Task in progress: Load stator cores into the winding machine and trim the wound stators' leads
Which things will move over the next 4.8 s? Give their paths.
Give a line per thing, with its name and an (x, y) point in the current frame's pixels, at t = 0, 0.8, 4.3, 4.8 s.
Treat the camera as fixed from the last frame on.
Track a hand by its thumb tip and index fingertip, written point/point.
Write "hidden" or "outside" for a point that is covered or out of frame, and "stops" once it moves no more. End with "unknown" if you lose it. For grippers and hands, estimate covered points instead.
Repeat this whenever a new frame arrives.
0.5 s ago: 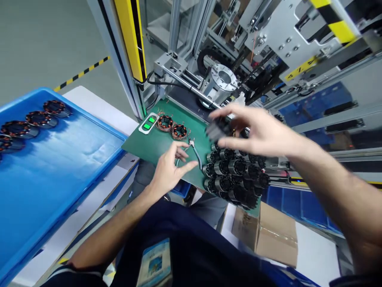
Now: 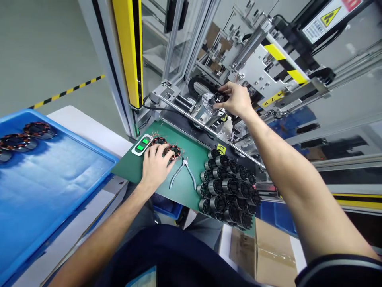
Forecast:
left hand: (173, 158)/(172, 155) (179, 176)/(175, 177) unknown
right hand: (211, 106)/(218, 92) (213, 109)/(215, 95) (251, 203)/(245, 193) unknown

